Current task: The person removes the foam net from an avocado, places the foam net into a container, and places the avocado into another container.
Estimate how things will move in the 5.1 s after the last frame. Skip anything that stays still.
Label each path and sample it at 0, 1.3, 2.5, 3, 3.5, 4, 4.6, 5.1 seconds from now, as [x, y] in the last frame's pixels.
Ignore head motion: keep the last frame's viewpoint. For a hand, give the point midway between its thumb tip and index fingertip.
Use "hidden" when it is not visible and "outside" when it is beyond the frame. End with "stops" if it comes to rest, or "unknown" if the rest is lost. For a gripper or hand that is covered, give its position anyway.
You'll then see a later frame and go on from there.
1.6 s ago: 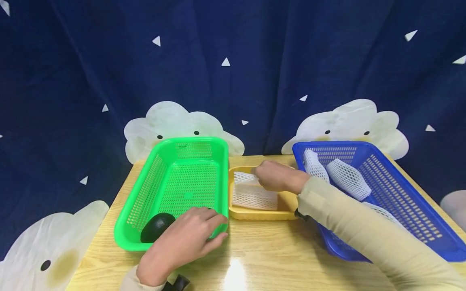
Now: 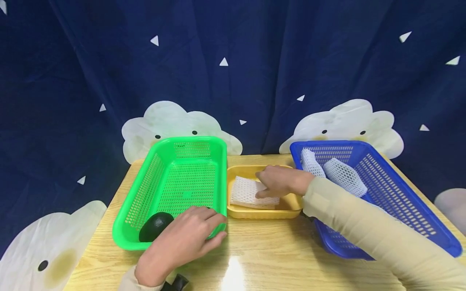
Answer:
white foam net: [312, 165] [312, 165] [312, 165] [312, 169] [312, 168] [310, 173] stops
right hand: [260, 189] [301, 159] [312, 163] [310, 166] [308, 169] [306, 174] stops

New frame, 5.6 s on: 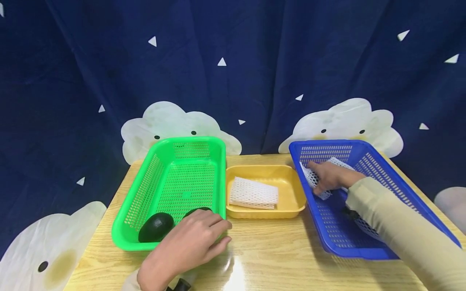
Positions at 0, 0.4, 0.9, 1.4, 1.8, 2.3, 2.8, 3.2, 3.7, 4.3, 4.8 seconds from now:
dark avocado: [314, 179] [315, 180] [318, 179] [322, 173] [319, 178] [320, 180] [314, 189] [306, 199] [296, 219] [287, 248] [283, 258]
white foam net: [312, 179] [314, 179] [316, 178] [319, 171] [315, 176] [316, 177] [308, 187] [300, 197] [290, 217] [281, 247] [278, 257]
left hand: [229, 234] [229, 234] [229, 235] [229, 235] [229, 236] [230, 236] [230, 236] [231, 237] [235, 240] [250, 238] [254, 252]
right hand: [313, 182] [314, 181] [317, 179] [318, 172] [316, 177] [318, 178] [311, 189] [304, 200] [293, 219] [285, 247] [281, 257]

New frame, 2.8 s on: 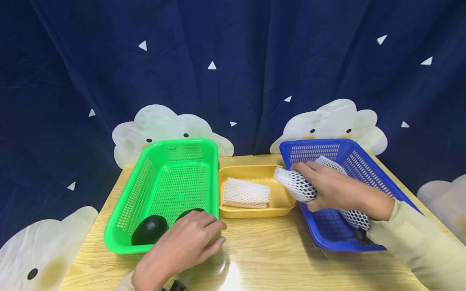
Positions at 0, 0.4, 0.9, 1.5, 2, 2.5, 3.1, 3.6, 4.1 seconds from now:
dark avocado: [303, 187] [295, 196] [286, 216] [278, 244] [275, 254] [272, 259] [271, 261] stops
white foam net: [298, 184] [290, 194] [280, 214] [273, 243] [270, 253] [268, 259] stops
left hand: [223, 235] [224, 235] [229, 238] [243, 235] [247, 249] [246, 256] [247, 257] [249, 254] [252, 257]
right hand: [300, 187] [294, 197] [283, 216] [276, 243] [273, 253] [268, 262] [265, 265] [262, 264] [260, 262]

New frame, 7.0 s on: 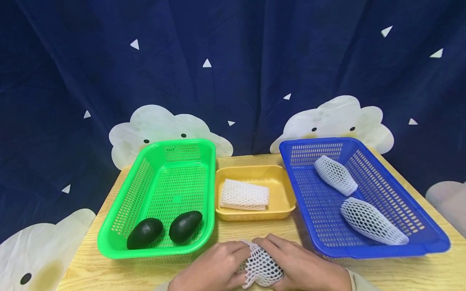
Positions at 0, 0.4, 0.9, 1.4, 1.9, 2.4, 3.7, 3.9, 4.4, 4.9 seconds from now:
dark avocado: [263, 266] [262, 268] [262, 270] [262, 270] [261, 271] [259, 272] [257, 273] [256, 273] [251, 272] [248, 271]
left hand: [251, 266] [250, 269] [255, 272] [263, 274] [266, 273] [264, 271] [256, 267] [256, 268] [254, 276] [255, 270]
right hand: [258, 266] [258, 269] [258, 273] [256, 276] [258, 276] [257, 278] [254, 279] [252, 280] [254, 277] [260, 274]

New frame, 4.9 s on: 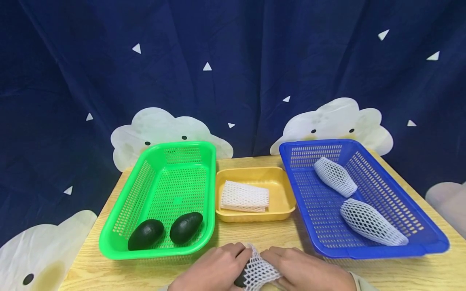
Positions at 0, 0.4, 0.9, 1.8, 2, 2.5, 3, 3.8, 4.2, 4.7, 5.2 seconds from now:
dark avocado: [248, 272] [244, 267] [239, 260] [234, 249] [230, 244] [220, 234] [209, 223] [193, 212] [186, 207] [178, 201] [173, 203]
left hand: [255, 270] [251, 267] [247, 258] [241, 247] [237, 242] [228, 231] [217, 221] [202, 209] [195, 204] [185, 198] [179, 200]
right hand: [261, 275] [268, 274] stops

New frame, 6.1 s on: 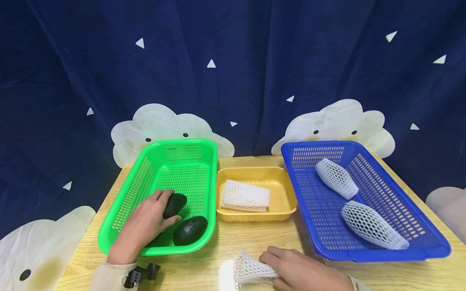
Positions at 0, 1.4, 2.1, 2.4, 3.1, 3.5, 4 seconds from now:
dark avocado: [173, 205] [179, 215] [181, 213] stops
left hand: [179, 204] [184, 216] [185, 211] [185, 209] [193, 208] [196, 210] [201, 213]

